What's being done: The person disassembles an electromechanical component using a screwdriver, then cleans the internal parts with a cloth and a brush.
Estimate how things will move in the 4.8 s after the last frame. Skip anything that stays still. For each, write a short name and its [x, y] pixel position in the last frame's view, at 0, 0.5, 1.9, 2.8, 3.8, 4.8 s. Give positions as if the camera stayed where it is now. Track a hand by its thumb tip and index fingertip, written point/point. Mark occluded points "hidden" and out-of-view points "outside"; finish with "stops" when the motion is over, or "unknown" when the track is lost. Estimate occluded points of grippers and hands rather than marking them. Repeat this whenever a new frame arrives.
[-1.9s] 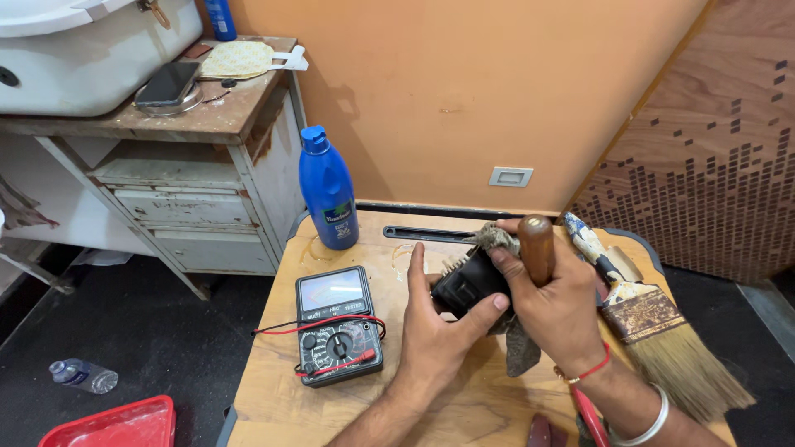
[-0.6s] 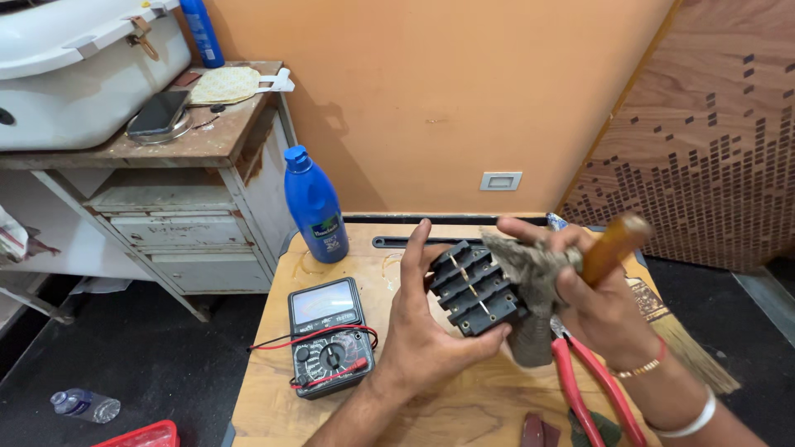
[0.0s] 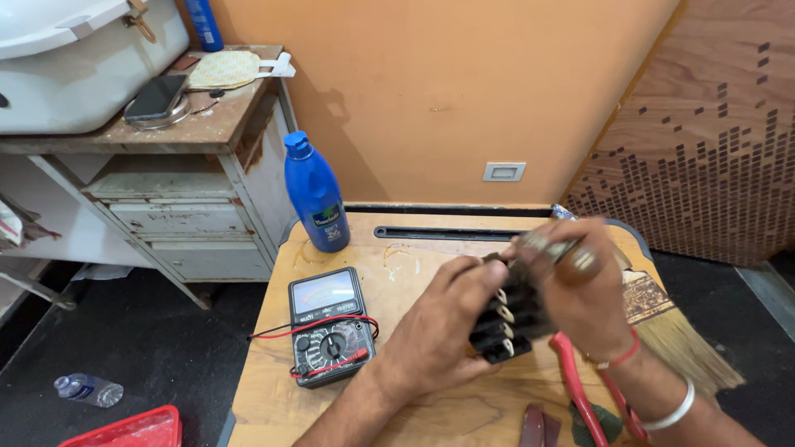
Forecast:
black electromechanical contactor: [509, 317] [490, 286] [479, 291] [470, 292] [408, 254] [445, 289]
amber-handled screwdriver: [565, 261] [563, 256] [524, 258] [518, 251] [535, 288] [569, 253]
grey cleaning cloth: [534, 267] [527, 331] [529, 339] [523, 323] [458, 350] [428, 381]
left hand: [499, 355]/[496, 267] [476, 321]/[510, 301] [515, 331]/[453, 245] [505, 334]/[448, 252] [376, 245]/[419, 233] [433, 323]/[445, 229]
right hand: [527, 249]/[549, 234] [519, 272]/[531, 260] [485, 251]/[508, 243] [488, 246]/[498, 236] [528, 268]/[483, 276] [597, 258]/[582, 247]

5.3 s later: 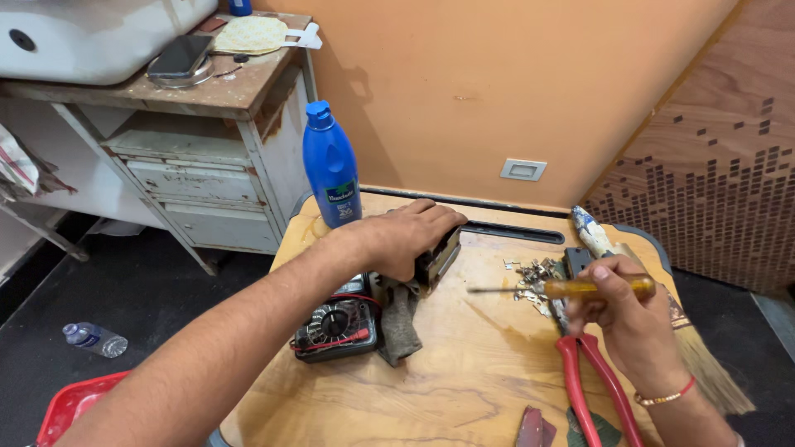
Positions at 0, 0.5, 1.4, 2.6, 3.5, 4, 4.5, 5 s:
black electromechanical contactor: [435, 261] [439, 239] [435, 235] [450, 245] [449, 244] [447, 238] [440, 227] [446, 231]
amber-handled screwdriver: [562, 289] [545, 270] [541, 272] [545, 273] [540, 249] [547, 230] [545, 231] [550, 225]
left hand: [408, 274]/[461, 220] [422, 275]/[453, 208] [424, 272]/[440, 198] [429, 277]/[460, 210] [432, 273]/[452, 213] [432, 272]/[452, 206] [446, 267]/[444, 199] [446, 255]/[448, 202]
right hand: [603, 273]/[589, 283] [588, 290]/[567, 269] [559, 300]/[557, 270] [548, 281]/[540, 268] [551, 263]/[553, 246] [612, 209]/[601, 229] [597, 226]/[600, 220] [594, 224]/[613, 211]

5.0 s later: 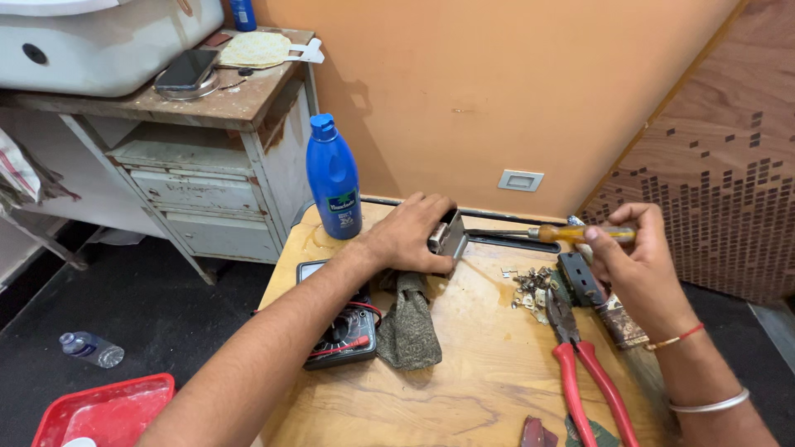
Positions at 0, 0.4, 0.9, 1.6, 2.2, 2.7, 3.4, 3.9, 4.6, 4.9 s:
amber-handled screwdriver: [549, 233] [550, 241] [552, 245] [552, 245] [550, 244] [550, 244] [552, 242] [551, 243] [575, 229] [556, 233]
right hand: [592, 233]/[610, 220] [597, 241]/[609, 233] [590, 243]/[613, 228] [595, 243]/[613, 236] [592, 261]/[622, 229] [587, 259]/[624, 226] [598, 246]/[615, 230] [584, 256]/[622, 229] [623, 240]/[624, 225] [607, 239]/[601, 233]

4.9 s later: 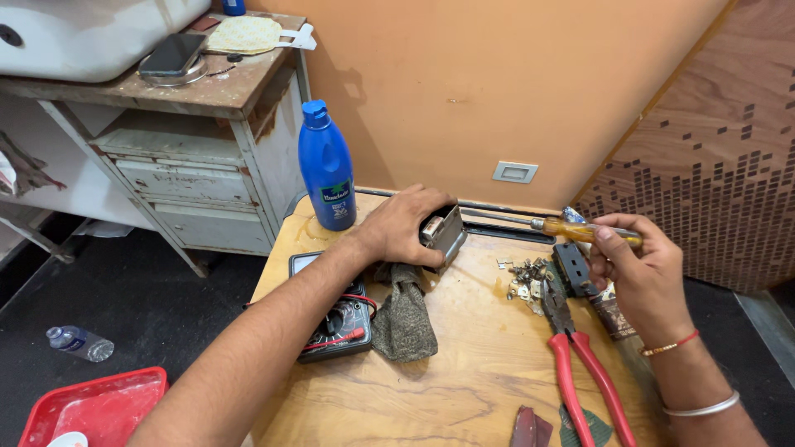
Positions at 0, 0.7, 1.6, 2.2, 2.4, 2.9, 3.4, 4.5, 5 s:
amber-handled screwdriver: [553, 226] [552, 231] [543, 243] [548, 240] [549, 246] [542, 256] [544, 255] [551, 243] [551, 237]
right hand: [604, 232]/[598, 226] [610, 222]/[598, 240] [577, 246]/[566, 253] [582, 244]/[568, 239] [583, 255]/[573, 240] [554, 260]/[548, 263] [552, 264]/[557, 255] [596, 235]/[602, 225] [590, 257]/[602, 252]

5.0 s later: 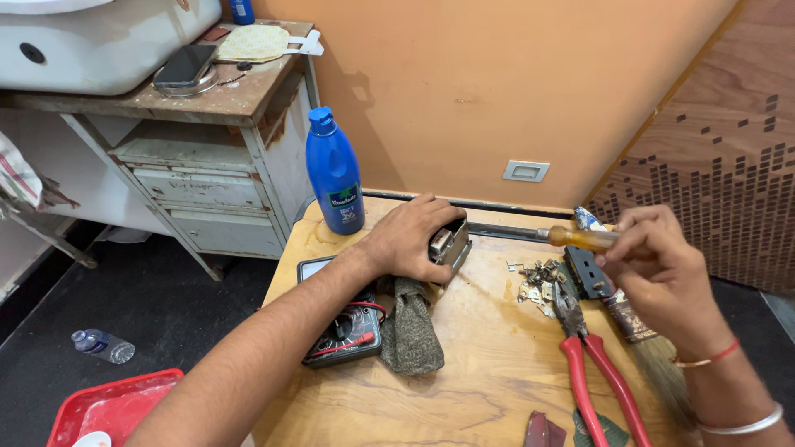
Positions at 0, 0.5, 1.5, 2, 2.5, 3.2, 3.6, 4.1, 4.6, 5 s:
right hand: [600, 256]/[613, 251] [593, 262]/[629, 228] [594, 246]/[594, 236] [604, 237]/[602, 233] [629, 225]/[629, 229] [606, 227]/[607, 229] [608, 226]/[608, 229] [605, 227]/[605, 228] [602, 240]/[624, 223] [615, 236]/[623, 223]

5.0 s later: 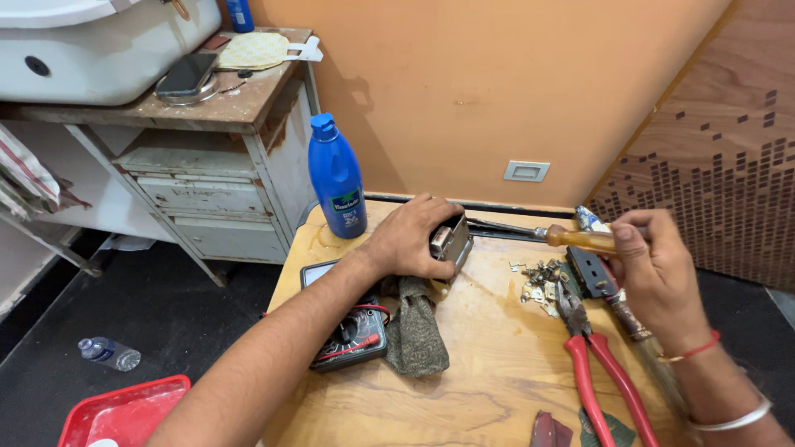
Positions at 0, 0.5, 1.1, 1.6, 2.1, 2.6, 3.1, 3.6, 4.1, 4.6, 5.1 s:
left hand: [449, 268]/[456, 213] [451, 268]/[459, 212] [452, 267]/[458, 212] [453, 269]/[459, 214] [458, 276]/[465, 212] [450, 258]/[455, 211] [459, 244]/[458, 211] [454, 246]/[457, 209] [453, 233]/[457, 216] [455, 243]/[456, 215] [451, 240]/[454, 211]
right hand: [619, 236]/[626, 223] [617, 251]/[647, 223] [609, 253]/[630, 225] [617, 244]/[638, 230] [616, 245]/[639, 223] [618, 229]/[634, 222] [614, 238]/[638, 213] [617, 226]/[632, 221] [614, 227]/[642, 210] [611, 251]/[646, 218] [606, 244]/[645, 210]

